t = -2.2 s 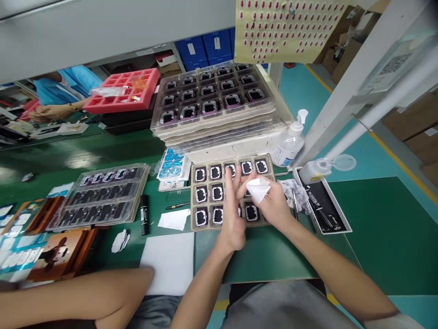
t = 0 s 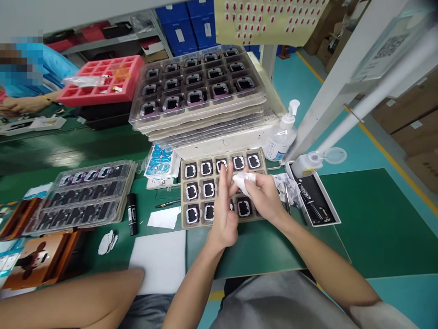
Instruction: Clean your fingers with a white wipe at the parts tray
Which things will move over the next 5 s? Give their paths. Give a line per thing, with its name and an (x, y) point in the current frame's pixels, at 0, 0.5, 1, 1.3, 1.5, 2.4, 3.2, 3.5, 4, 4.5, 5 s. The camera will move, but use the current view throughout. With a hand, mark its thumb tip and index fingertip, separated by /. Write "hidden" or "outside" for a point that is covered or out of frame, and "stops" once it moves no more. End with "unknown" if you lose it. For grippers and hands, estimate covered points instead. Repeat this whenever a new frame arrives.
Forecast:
white wipe: (242, 182) (244, 180) (247, 187) (243, 188) (238, 188) (243, 176) (259, 172) (239, 200) (247, 182) (260, 170) (269, 172)
left hand: (231, 214)/(223, 166) (214, 200)/(222, 164) (229, 199)/(225, 166) (240, 199)/(236, 172) (237, 198)/(231, 168) unknown
right hand: (241, 179)/(247, 193) (247, 177)/(241, 177) (253, 181)/(241, 178) (245, 185)/(240, 178) (241, 185)/(238, 180) (251, 179)/(244, 172) (265, 172)/(258, 167) (251, 194)/(238, 189) (253, 186)/(241, 178) (259, 177)/(253, 172) (257, 166)/(258, 174)

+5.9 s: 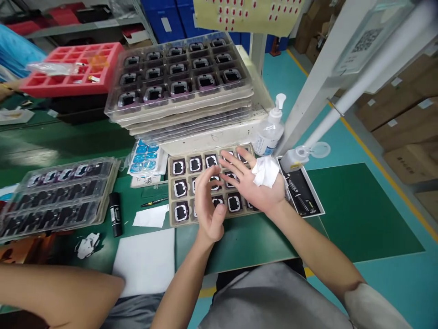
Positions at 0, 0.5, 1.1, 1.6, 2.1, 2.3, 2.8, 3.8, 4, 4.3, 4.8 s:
white wipe: (266, 171) (201, 183) (212, 183) (223, 186) (226, 189) (227, 190) (217, 187) (223, 182) (224, 187) (231, 187) (337, 140)
left hand: (224, 205)/(216, 171) (201, 175)/(206, 174) (198, 180)/(215, 163) (214, 179)/(230, 165) unknown
right hand: (263, 156)/(236, 154) (276, 150)/(242, 134) (229, 188)/(234, 148) (225, 184)/(223, 155) (233, 186)/(222, 185) (234, 182)/(220, 178) (231, 183)/(227, 168) (228, 180)/(232, 180) (229, 186)/(240, 178) (236, 184)/(234, 165) (327, 157)/(326, 143)

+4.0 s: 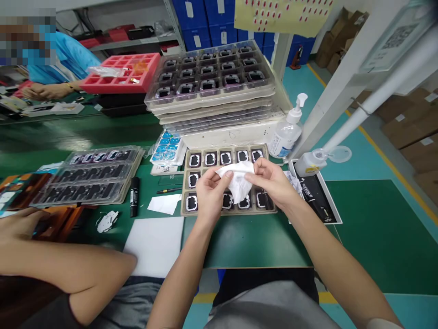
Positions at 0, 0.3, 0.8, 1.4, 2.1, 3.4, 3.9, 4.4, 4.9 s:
white wipe: (238, 180) (245, 181) (362, 141) (312, 151) (316, 155) (315, 153) (291, 185) (228, 198) (214, 200)
left hand: (233, 173)/(229, 169) (242, 178)/(234, 171) (251, 184)/(245, 175) (253, 188)/(249, 178) (255, 188)/(253, 181) (253, 187)/(252, 180) (209, 164)/(251, 161) (201, 164)/(246, 161) (193, 167)/(232, 152)
right hand: (244, 178)/(255, 174) (251, 176)/(250, 161) (349, 158)/(349, 142) (308, 176)/(302, 163) (312, 174)/(317, 152) (317, 162)/(314, 151) (297, 176)/(295, 163) (226, 193)/(223, 196) (215, 192)/(218, 182)

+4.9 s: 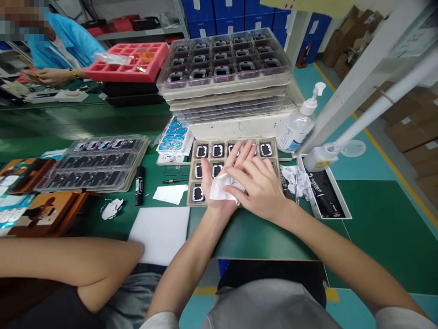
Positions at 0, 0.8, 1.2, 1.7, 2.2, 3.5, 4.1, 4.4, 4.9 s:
white wipe: (224, 188) (221, 198) (233, 173) (216, 196) (231, 164) (264, 171) (268, 167) (273, 170) (277, 182)
left hand: (205, 153)/(245, 141) (197, 152)/(233, 135) (193, 153)/(224, 133) (196, 152)/(232, 132) unknown
right hand: (226, 181)/(229, 170) (232, 196)/(227, 199) (234, 190)/(231, 195) (228, 196)/(225, 198) (241, 171)/(237, 172) (297, 143)/(258, 134) (297, 146)/(264, 134) (302, 146)/(271, 132) (305, 145)/(272, 131)

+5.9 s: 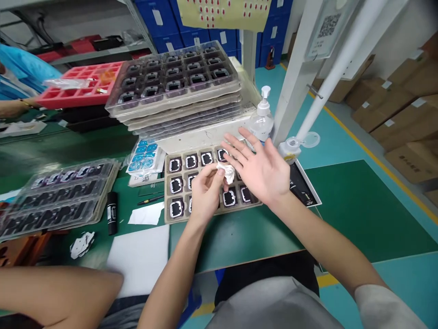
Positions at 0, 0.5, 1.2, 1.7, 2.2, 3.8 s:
white wipe: (227, 172) (227, 170) (227, 171) (262, 155) (285, 137) hidden
left hand: (225, 168)/(227, 173) (222, 170)/(221, 167) (225, 173)/(227, 170) (224, 171)/(215, 167) (227, 174)/(221, 172) (231, 172)/(224, 169)
right hand: (263, 138)/(237, 133) (224, 175)/(226, 158) (231, 162)/(229, 149) (272, 152)/(271, 151) (301, 152)/(280, 143) unknown

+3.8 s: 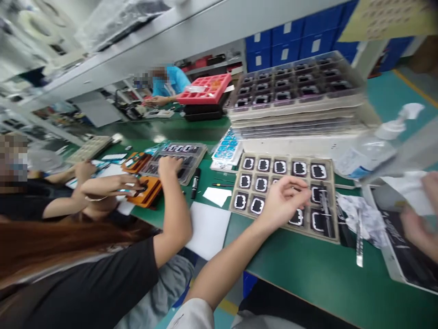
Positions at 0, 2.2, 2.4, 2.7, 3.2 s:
white wipe: hidden (302, 200) (289, 191) (279, 201) (280, 207)
left hand: (323, 195)/(306, 188) (293, 175)/(307, 174) unknown

